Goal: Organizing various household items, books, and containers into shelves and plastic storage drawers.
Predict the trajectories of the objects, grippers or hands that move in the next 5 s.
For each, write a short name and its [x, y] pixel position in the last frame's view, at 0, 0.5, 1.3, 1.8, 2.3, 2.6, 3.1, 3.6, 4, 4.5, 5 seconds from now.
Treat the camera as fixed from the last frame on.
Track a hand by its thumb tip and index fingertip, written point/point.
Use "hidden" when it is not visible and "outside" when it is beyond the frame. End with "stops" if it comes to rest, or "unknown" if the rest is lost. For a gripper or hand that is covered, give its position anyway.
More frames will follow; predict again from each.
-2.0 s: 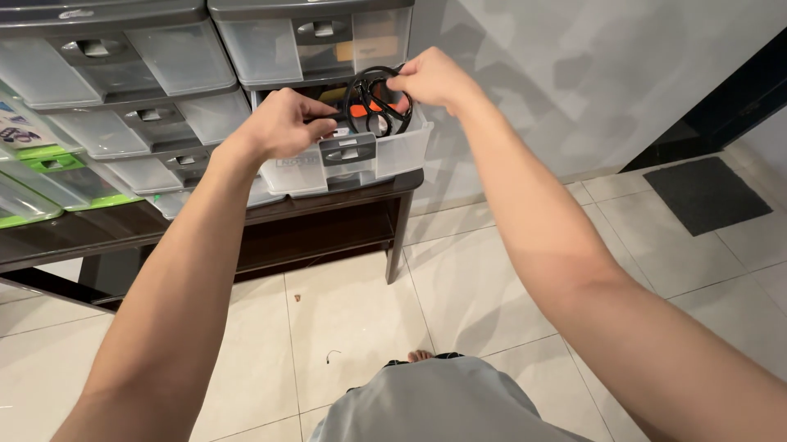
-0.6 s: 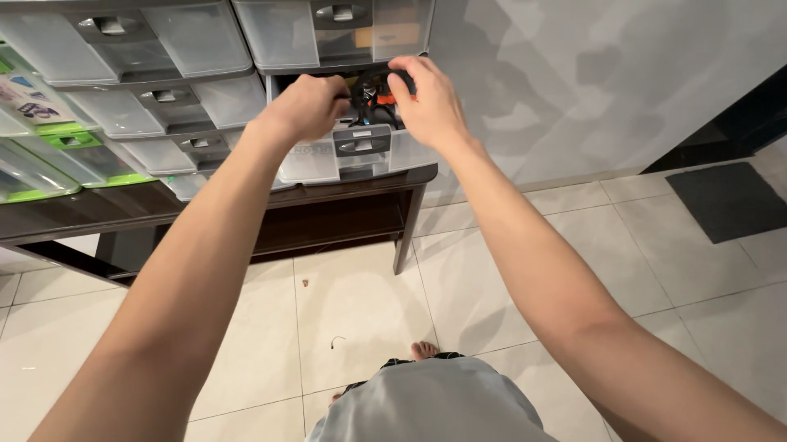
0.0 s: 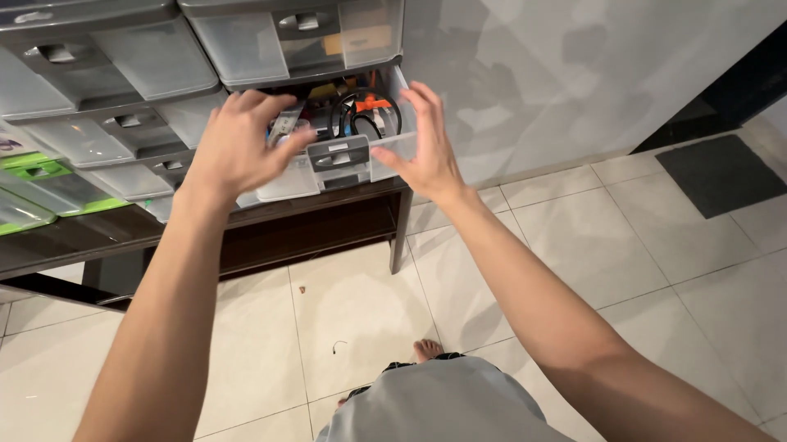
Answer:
translucent plastic drawer with gray handle: [336, 149] [334, 137] [458, 93] [458, 93] [458, 93] [458, 93] hidden hidden hidden hidden hidden
left hand: [308, 135]/[288, 105] [305, 144]/[231, 81] [313, 198]/[260, 148] [291, 251]/[242, 235] [241, 344]/[239, 356] [232, 370]/[230, 380] [278, 342]/[268, 343] outside outside outside outside
right hand: [382, 138]/[410, 84] [363, 118]/[421, 60] [339, 184]/[354, 138] [309, 233]/[298, 210] [291, 230]/[316, 224] [264, 268]/[290, 257] [312, 233]/[336, 229] [179, 367]/[195, 352] outside outside outside

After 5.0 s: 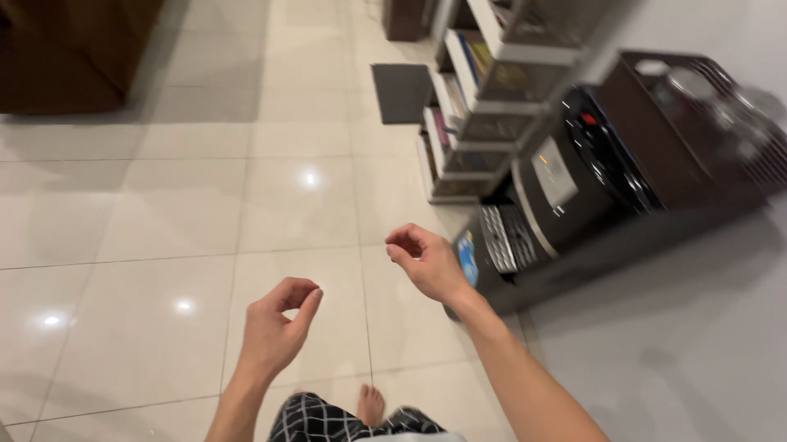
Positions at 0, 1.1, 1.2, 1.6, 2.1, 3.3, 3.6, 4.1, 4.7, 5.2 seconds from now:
left hand: [317, 293]/[316, 290] outside outside outside outside outside outside outside outside outside
right hand: [392, 249]/[391, 246] [349, 6]/[349, 8] outside outside outside outside outside outside outside outside

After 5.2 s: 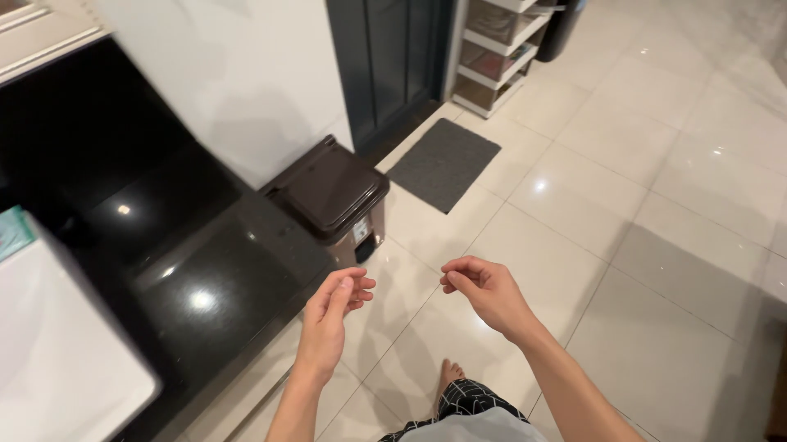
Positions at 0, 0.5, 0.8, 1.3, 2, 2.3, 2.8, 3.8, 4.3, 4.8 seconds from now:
left hand: [347, 279]/[368, 274] [508, 217]/[519, 221] [558, 202]/[567, 212] [482, 122]/[511, 122] [535, 162]/[539, 165] [536, 138]/[539, 138] [544, 47]/[553, 50] outside outside outside
right hand: [453, 275]/[443, 274] [594, 234]/[579, 233] [642, 241]/[629, 237] [696, 221]/[688, 215] [594, 193]/[599, 194] [596, 163]/[601, 161] [665, 75]/[654, 79] [675, 23]/[666, 27] outside outside

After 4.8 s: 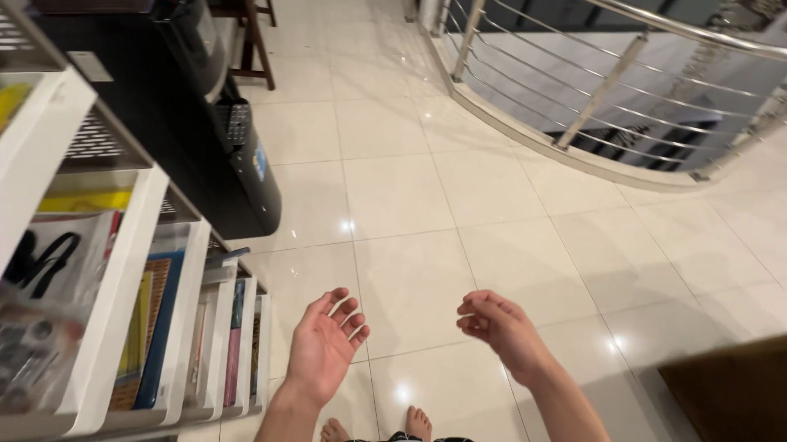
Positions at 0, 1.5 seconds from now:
left hand: [328, 299]/[345, 297] [371, 325]/[351, 276]
right hand: [474, 300]/[465, 306] [449, 305]/[447, 275]

